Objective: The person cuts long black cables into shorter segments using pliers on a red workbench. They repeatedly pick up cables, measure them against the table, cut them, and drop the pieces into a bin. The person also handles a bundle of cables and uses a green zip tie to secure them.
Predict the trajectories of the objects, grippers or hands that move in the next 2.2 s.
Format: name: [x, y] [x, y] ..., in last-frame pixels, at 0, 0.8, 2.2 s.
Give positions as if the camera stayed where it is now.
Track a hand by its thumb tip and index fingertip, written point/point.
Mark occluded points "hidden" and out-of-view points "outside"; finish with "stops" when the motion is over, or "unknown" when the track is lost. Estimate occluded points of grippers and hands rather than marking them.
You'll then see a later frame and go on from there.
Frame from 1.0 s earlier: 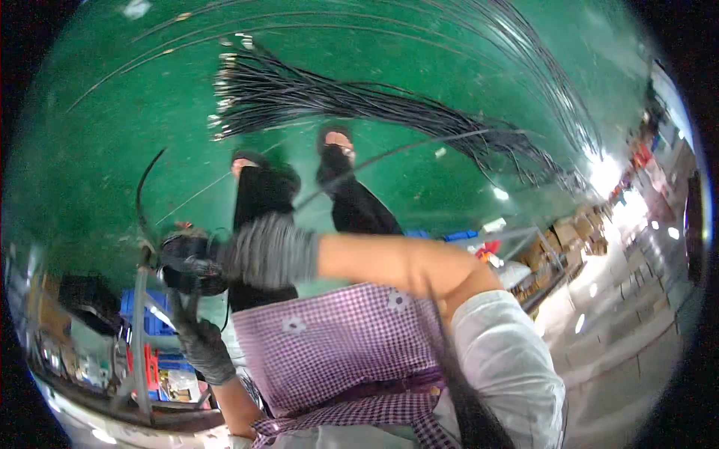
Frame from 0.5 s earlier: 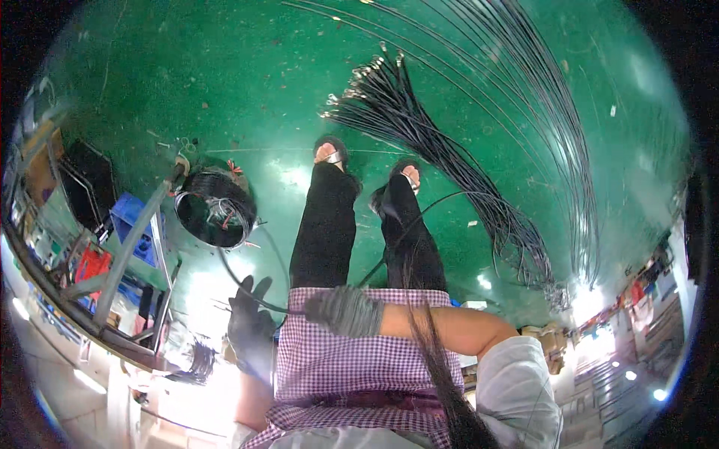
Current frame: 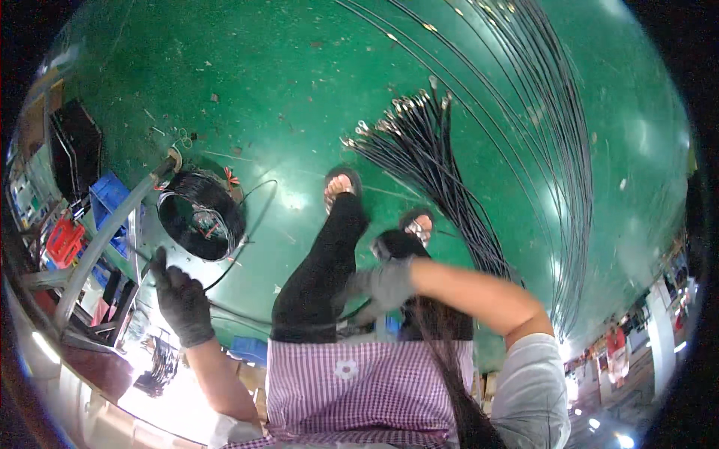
black cable with metal ring terminal: [242, 318] [257, 293] outside
left hand: [174, 275]/[165, 254] [255, 321]/[271, 310] outside
right hand: [381, 289]/[366, 280] [420, 267]/[419, 244] outside

